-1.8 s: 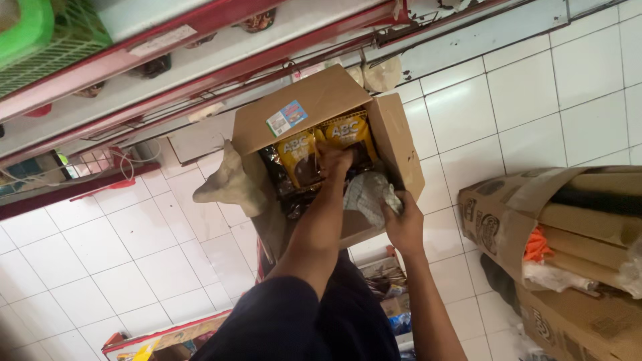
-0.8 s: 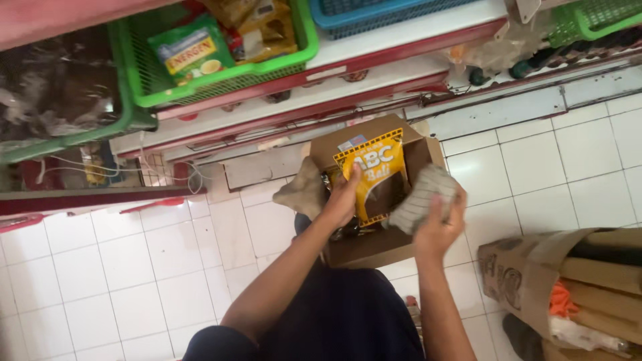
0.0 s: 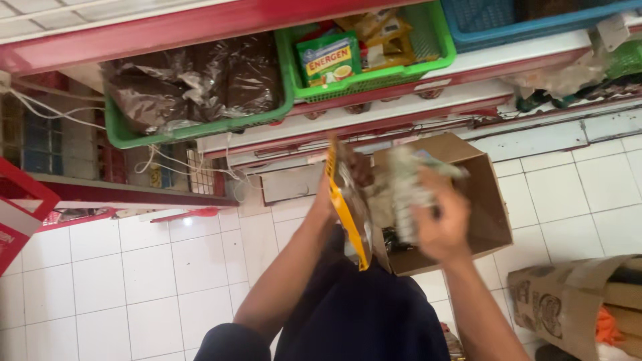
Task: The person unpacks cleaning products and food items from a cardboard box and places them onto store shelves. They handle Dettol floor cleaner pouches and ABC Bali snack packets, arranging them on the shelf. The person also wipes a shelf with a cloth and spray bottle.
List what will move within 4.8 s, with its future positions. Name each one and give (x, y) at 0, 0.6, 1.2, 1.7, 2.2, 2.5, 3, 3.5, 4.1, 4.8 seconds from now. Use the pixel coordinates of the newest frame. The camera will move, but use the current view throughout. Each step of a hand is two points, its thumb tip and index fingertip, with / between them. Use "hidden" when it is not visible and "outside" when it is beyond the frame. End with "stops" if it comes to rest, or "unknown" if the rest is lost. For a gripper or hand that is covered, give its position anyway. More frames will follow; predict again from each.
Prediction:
yellow ABC Bali packet: (348, 204) (278, 191) (364, 168) (463, 76) outside outside outside outside outside hidden
checkered cloth: (411, 191) (349, 209) (411, 219) (497, 165) (570, 70) (569, 13) outside (605, 18) (576, 41) (495, 235)
left hand: (336, 162)/(354, 167) (286, 157)/(299, 151) (340, 156)/(331, 132) (408, 150)/(405, 123) (465, 43)/(459, 20) outside outside outside outside (475, 224)/(474, 220)
right hand: (416, 199)/(415, 174) (363, 221)/(348, 208) (389, 214)/(399, 203) (468, 151)/(518, 122) (557, 45)/(600, 11) outside outside outside outside (496, 221)/(498, 207)

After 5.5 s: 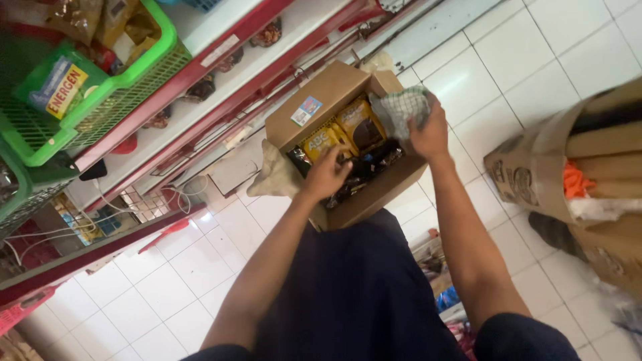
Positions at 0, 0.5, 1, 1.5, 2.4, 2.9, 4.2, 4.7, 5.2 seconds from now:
yellow ABC Bali packet: (323, 146) (323, 146) (323, 146) (323, 146) (312, 159) (238, 176) (257, 162) (263, 166) (232, 157)
black barcode scanner: (375, 160) (375, 160) (375, 160) (342, 169) (325, 195) (227, 223) (211, 210) (232, 205) (185, 272)
left hand: (351, 164)/(347, 147) (335, 187)/(332, 172) (327, 187)/(329, 175) (324, 187)/(326, 174) (281, 178)/(279, 167) (210, 188)/(231, 173) (213, 227)/(188, 188) (213, 249)/(195, 197) (218, 237)/(184, 186)
right hand: (412, 115)/(431, 88) (358, 169)/(360, 153) (348, 157)/(357, 151) (340, 156)/(349, 157) (372, 156)/(342, 160) (270, 206)/(271, 185) (253, 190)/(258, 172) (271, 188)/(277, 169) (250, 261)/(252, 240)

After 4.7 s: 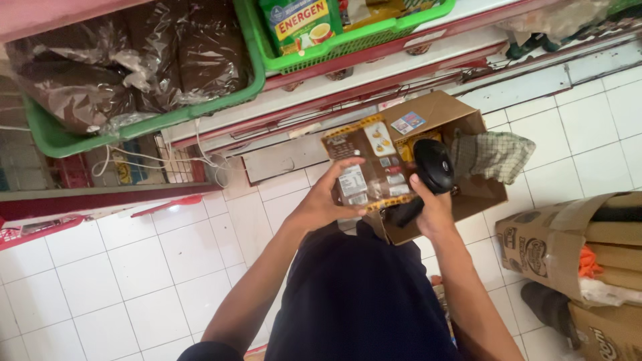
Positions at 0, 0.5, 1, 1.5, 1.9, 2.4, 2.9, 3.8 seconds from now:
yellow ABC Bali packet: (367, 165) (349, 148) (346, 150) (351, 148) (355, 149) (359, 156) (417, 148) outside
black barcode scanner: (429, 174) (394, 217) (394, 217) (395, 214) (395, 217) (408, 192) (508, 166) hidden
left hand: (363, 215)/(364, 163) (364, 207)/(354, 150) (362, 209)/(354, 151) (367, 211)/(361, 155) (367, 214)/(365, 157) (383, 223)/(374, 178) (387, 184)/(394, 152) outside
right hand: (411, 180)/(413, 167) (388, 238)/(388, 221) (387, 238)/(386, 217) (388, 235)/(387, 215) (389, 238)/(389, 217) (382, 203)/(392, 185) (449, 183)/(450, 152) outside

